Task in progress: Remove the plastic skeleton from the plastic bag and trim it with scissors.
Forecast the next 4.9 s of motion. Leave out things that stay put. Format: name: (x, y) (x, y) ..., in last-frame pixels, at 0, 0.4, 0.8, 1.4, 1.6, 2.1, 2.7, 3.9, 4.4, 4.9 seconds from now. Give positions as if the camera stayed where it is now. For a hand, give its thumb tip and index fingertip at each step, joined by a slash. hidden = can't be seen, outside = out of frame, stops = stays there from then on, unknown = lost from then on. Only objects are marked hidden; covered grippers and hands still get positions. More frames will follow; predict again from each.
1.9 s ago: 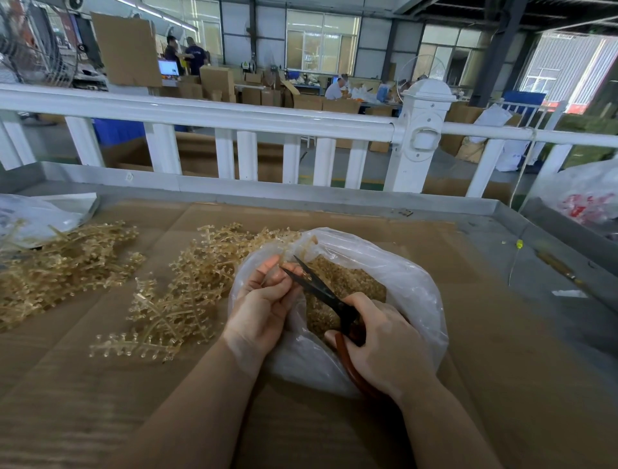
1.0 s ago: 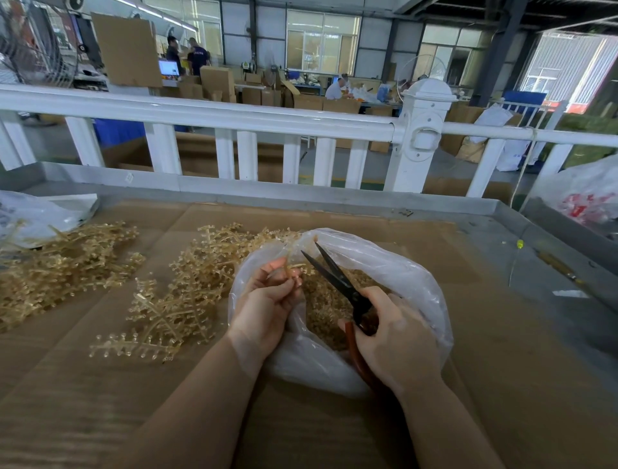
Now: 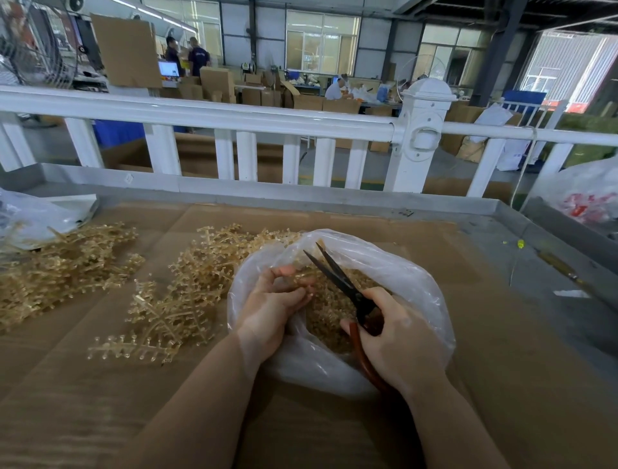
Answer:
red-handled scissors with black blades: (363, 306) (347, 314) (347, 314) (347, 314) (346, 314) (346, 314) (347, 314) (346, 312) (347, 313) (351, 309)
left hand: (304, 295)/(300, 270) (300, 289)/(291, 259) (303, 292)/(293, 259) (303, 290)/(298, 255) (303, 290)/(293, 258) (307, 294)/(298, 266) (309, 294)/(298, 269) (312, 298)/(306, 272) (310, 290)/(304, 269) (301, 283)/(298, 271)
right hand: (342, 321)/(356, 291) (329, 332)/(339, 301) (328, 330)/(337, 299) (324, 330)/(337, 302) (323, 331)/(334, 301) (324, 331)/(336, 300) (331, 323)/(334, 304) (322, 329)/(334, 306) (322, 329)/(335, 305) (325, 324)/(341, 304)

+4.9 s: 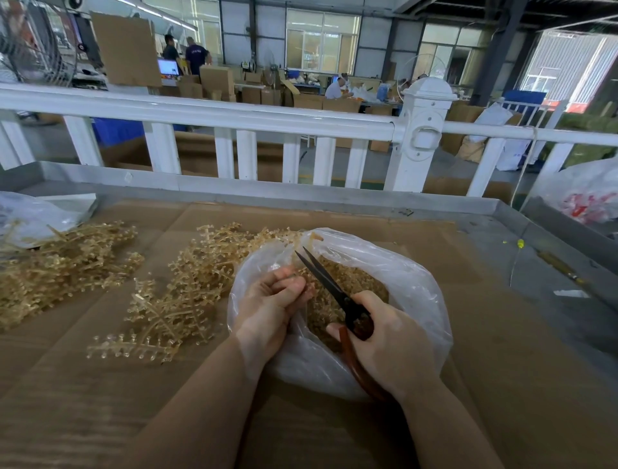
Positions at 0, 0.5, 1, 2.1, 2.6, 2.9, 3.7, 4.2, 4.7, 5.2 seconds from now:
left hand: (301, 283)/(298, 271) (299, 284)/(299, 276) (302, 285)/(306, 276) (299, 287)/(307, 282) (300, 284)/(307, 282) (301, 283)/(306, 278) (292, 277)/(300, 275) (289, 272)/(296, 270) (295, 277)/(299, 278) (302, 273)/(309, 272)

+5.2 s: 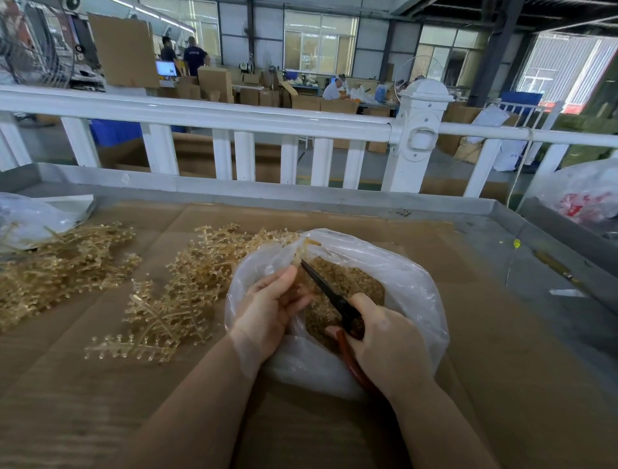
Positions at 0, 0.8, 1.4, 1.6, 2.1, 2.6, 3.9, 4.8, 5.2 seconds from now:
golden plastic branch skeleton: (301, 263) (305, 276) (309, 280) (309, 280) (311, 283) (313, 283) stops
right hand: (326, 320)/(337, 294) (317, 324)/(333, 296) (312, 321)/(328, 300) (312, 320)/(328, 296) (314, 321)/(329, 300) (316, 319)/(331, 299) (311, 322)/(330, 303) (315, 317)/(329, 294) (316, 318)/(330, 298)

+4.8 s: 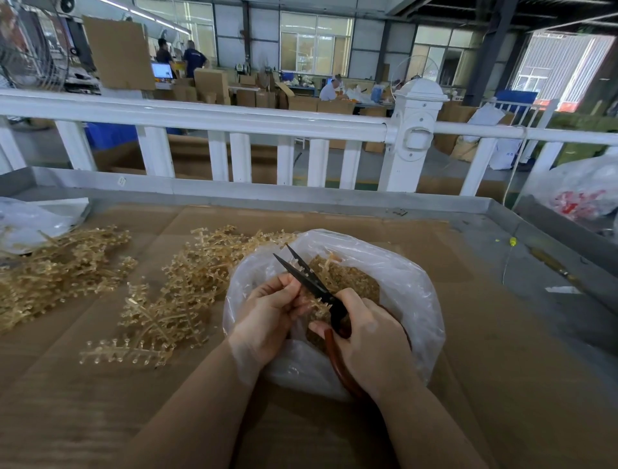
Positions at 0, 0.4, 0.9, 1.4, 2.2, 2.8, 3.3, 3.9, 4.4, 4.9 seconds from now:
red-handled scissors with black blades: (336, 307) (336, 308) (337, 309) (336, 308) (338, 308) (340, 306) (334, 275) (363, 249) (354, 267) (356, 263)
golden plastic branch skeleton: (312, 288) (312, 288) (313, 289) (313, 288) (313, 288) (313, 288) (306, 283) (318, 263) (304, 294) (307, 289)
left hand: (300, 286)/(306, 282) (301, 285)/(306, 283) (304, 287)/(308, 282) (305, 287)/(310, 283) (307, 288)/(312, 284) (304, 286)/(308, 283) (305, 277)/(310, 274) (297, 268)/(302, 257) (293, 270)/(303, 282) (306, 284)/(315, 277)
right hand: (311, 318)/(325, 295) (311, 319)/(326, 299) (311, 321)/(329, 303) (309, 320)/(327, 304) (312, 320)/(328, 302) (315, 317)/(330, 299) (311, 285)/(320, 263) (337, 262)/(344, 245) (337, 286)/(337, 265) (335, 274)/(339, 262)

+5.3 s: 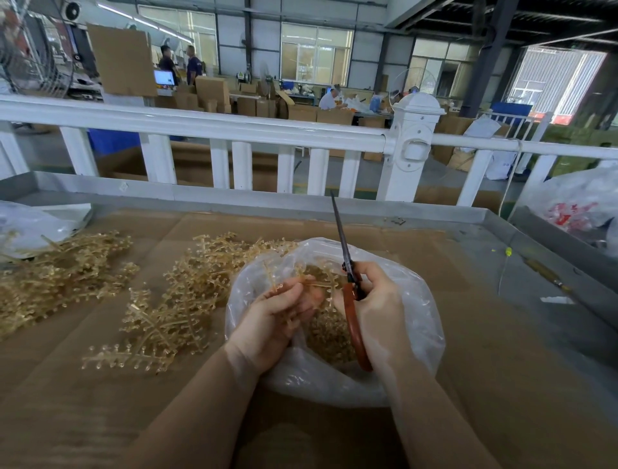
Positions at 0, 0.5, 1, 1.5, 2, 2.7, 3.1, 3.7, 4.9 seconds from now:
red-handled scissors with black blades: (351, 276) (349, 278) (345, 286) (352, 303) (349, 309) (342, 316) (339, 319) stops
golden plastic branch skeleton: (303, 288) (297, 290) (289, 286) (280, 286) (279, 285) (269, 284) stops
left hand: (304, 288)/(318, 281) (316, 312)/(319, 293) (318, 298)/(301, 299) (306, 288)/(285, 291) (297, 287)/(285, 283) (288, 287)/(283, 281) (288, 294)/(289, 285) (295, 294)/(285, 278) (296, 294)/(295, 282)
right hand: (328, 283)/(334, 270) (333, 286)/(332, 271) (325, 295)/(330, 276) (332, 312)/(344, 289) (329, 322)/(338, 300) (320, 329)/(331, 304) (316, 333)/(327, 309) (314, 328)/(327, 308) (315, 324)/(327, 305)

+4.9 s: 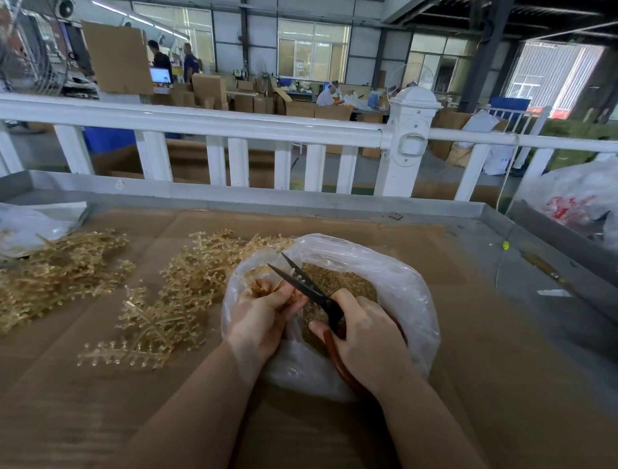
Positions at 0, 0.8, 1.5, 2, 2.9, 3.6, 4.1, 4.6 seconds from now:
left hand: (292, 290)/(291, 277) (294, 290)/(291, 280) (295, 284)/(290, 276) (296, 286)/(284, 281) (297, 288)/(288, 279) (294, 276)/(286, 279) (295, 282)/(291, 279) (295, 285)/(290, 281)

